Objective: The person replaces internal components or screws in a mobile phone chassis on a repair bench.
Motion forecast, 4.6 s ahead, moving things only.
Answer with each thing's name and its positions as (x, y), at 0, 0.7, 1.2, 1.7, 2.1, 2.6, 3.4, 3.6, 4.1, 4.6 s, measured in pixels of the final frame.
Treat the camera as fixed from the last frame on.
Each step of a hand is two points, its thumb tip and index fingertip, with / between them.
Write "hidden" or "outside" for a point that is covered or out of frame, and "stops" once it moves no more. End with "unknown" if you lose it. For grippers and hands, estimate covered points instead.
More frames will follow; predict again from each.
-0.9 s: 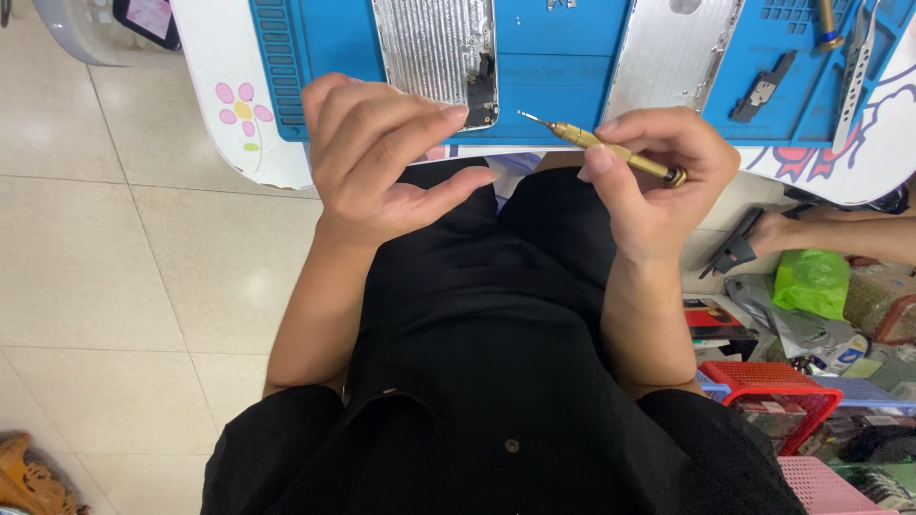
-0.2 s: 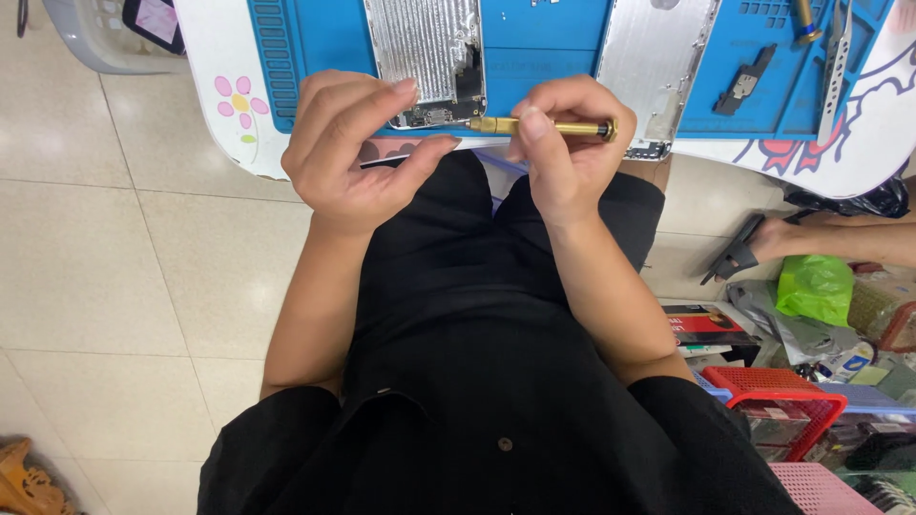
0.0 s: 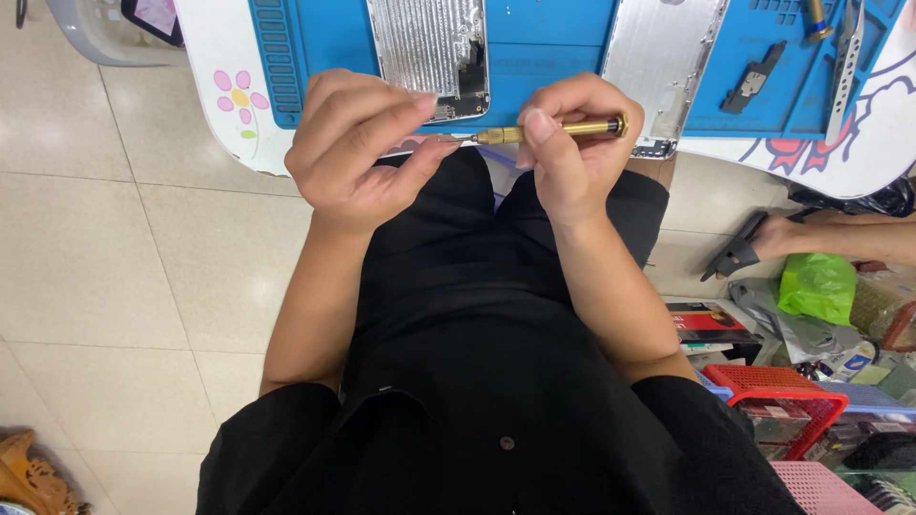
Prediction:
left hand: (465, 141)/(429, 105) (468, 146)/(442, 133) (469, 151)/(445, 132) (467, 151)/(432, 133) (464, 149)/(434, 136) (465, 147)/(431, 133) (462, 142)/(432, 137) (462, 143)/(432, 137) (463, 140)/(433, 135) (466, 151)/(428, 129)

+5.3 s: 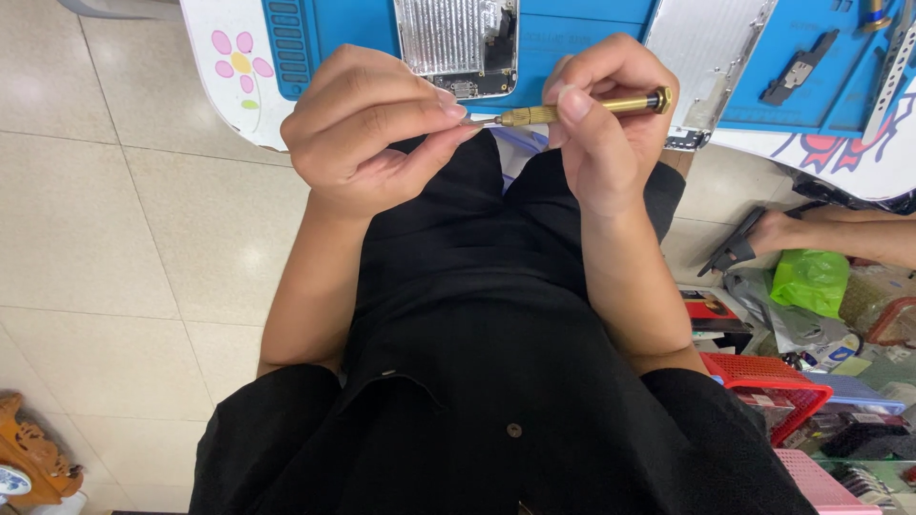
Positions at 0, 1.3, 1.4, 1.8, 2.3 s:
gold precision screwdriver: (577, 110) (573, 110) (578, 110) (590, 98) (521, 128)
left hand: (480, 120)/(449, 114) (458, 156)/(427, 110) (408, 138)/(399, 94) (381, 83)/(409, 53) (388, 104)/(396, 65)
right hand: (574, 94)/(574, 87) (573, 94)/(570, 97) (578, 93)/(574, 91) (581, 99)/(576, 88) (482, 134)/(513, 105)

